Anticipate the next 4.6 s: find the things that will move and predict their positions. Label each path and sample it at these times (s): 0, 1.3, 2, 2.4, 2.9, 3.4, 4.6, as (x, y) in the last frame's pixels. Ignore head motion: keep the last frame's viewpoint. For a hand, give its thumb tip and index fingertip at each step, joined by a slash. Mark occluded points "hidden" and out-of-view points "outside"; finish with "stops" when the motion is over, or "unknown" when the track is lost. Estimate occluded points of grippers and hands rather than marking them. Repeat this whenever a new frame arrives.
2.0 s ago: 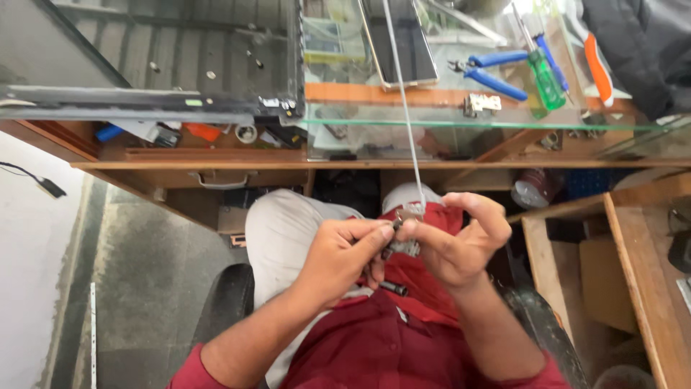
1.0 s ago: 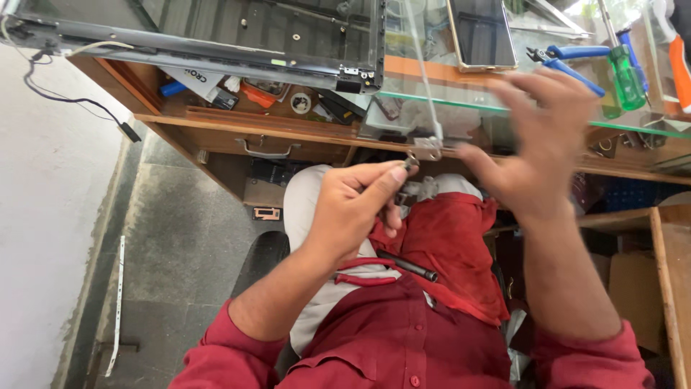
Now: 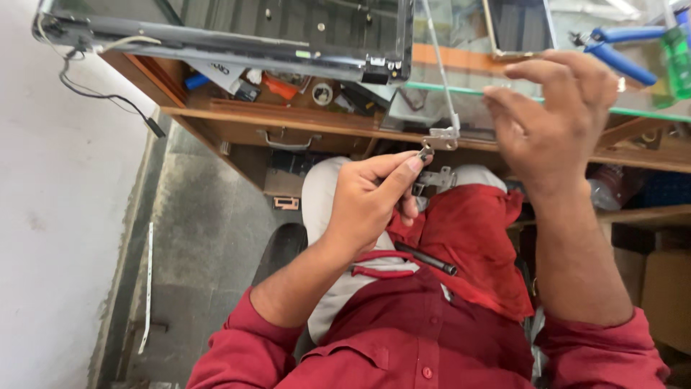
metal laptop hinge with long arm: (446, 136) (493, 197) (499, 208) (497, 206) (485, 189) (453, 148) (493, 186)
left hand: (412, 164)/(428, 161) (457, 207)/(467, 190) (465, 217)/(469, 198) (463, 214)/(469, 198) (450, 204)/(462, 200) (419, 173)/(429, 165) (454, 202)/(469, 198)
right hand: (490, 106)/(492, 96) (470, 207)/(460, 201) (476, 213)/(454, 205) (479, 215)/(455, 208) (471, 208)/(461, 208) unknown

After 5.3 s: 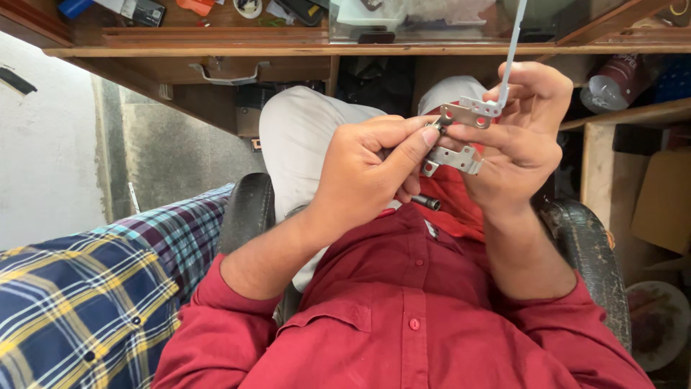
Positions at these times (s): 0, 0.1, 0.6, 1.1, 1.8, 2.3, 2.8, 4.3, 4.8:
metal laptop hinge with long arm: (478, 109) (479, 109) (481, 124) (485, 135) (492, 138) (490, 135) (491, 124) outside (347, 31)
left hand: (427, 134)/(448, 123) (428, 134)/(448, 124) (431, 144)/(448, 132) (436, 153)/(448, 142) (437, 154)/(454, 145) (445, 149)/(462, 137) (451, 141)/(463, 143) (209, 38)/(227, 21) (311, 71)/(326, 55)
right hand: (433, 144)/(456, 128) (437, 140)/(455, 128) (449, 140)/(447, 130) (449, 145)/(446, 133) (459, 180)/(477, 147) (452, 159)/(468, 138) (466, 145)/(472, 139) unknown

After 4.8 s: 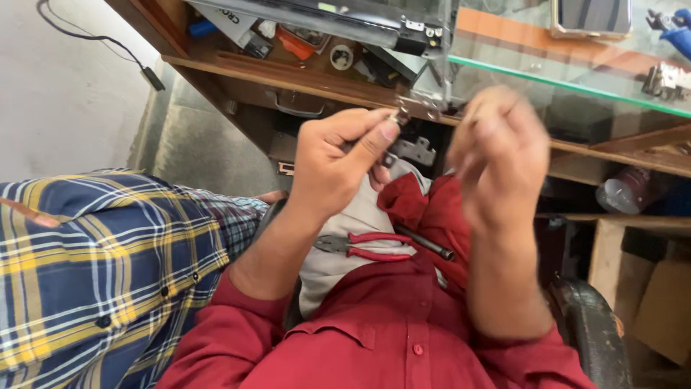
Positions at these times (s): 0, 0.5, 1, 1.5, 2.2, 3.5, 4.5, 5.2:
metal laptop hinge with long arm: (425, 105) (506, 174) (501, 178) (508, 182) (508, 193) (516, 202) (554, 230) (568, 250)
left hand: (389, 128)/(401, 117) (458, 186)/(472, 177) (455, 189)/(470, 187) (465, 192)/(474, 180) (464, 199)/(476, 193) (476, 211)/(486, 197) (517, 222)/(528, 208) (534, 239)/(544, 226)
right hand: (482, 113)/(474, 122) (485, 191)/(470, 195) (477, 200)/(474, 192) (482, 195)/(474, 183) (475, 200)/(479, 199) (487, 209)/(479, 205) (521, 225)/(511, 228) (533, 244)/(528, 245)

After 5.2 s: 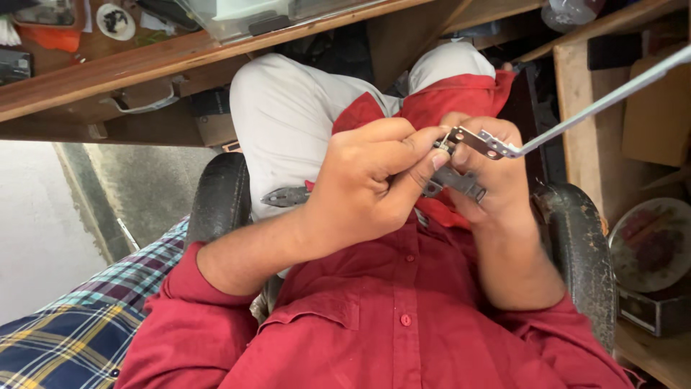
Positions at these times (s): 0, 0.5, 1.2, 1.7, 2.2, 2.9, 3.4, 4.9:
metal laptop hinge with long arm: (494, 144) (482, 139) (459, 155) (453, 170) (436, 167) (404, 167) (409, 159) (361, 110)
left hand: (440, 155)/(446, 133) (431, 165)/(430, 138) (413, 165)/(414, 143) (410, 171)/(409, 145) (401, 177)/(399, 150) (385, 166)/(390, 149) (384, 164)/(389, 143) (315, 133)/(336, 120)
right hand: (456, 151)/(456, 150) (447, 152)/(448, 122) (432, 160)/(437, 126) (429, 161)/(432, 135) (417, 164)/(415, 143) (400, 163)/(401, 147) (400, 157)/(401, 143) (350, 104)/(345, 91)

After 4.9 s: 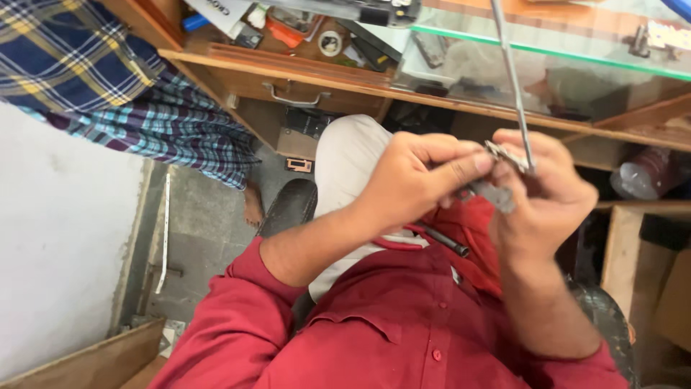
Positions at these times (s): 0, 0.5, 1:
metal laptop hinge with long arm: (515, 160) (259, 3) (265, 23)
left hand: (481, 161)/(492, 160) (249, 36)/(282, 41) (265, 56)/(288, 62)

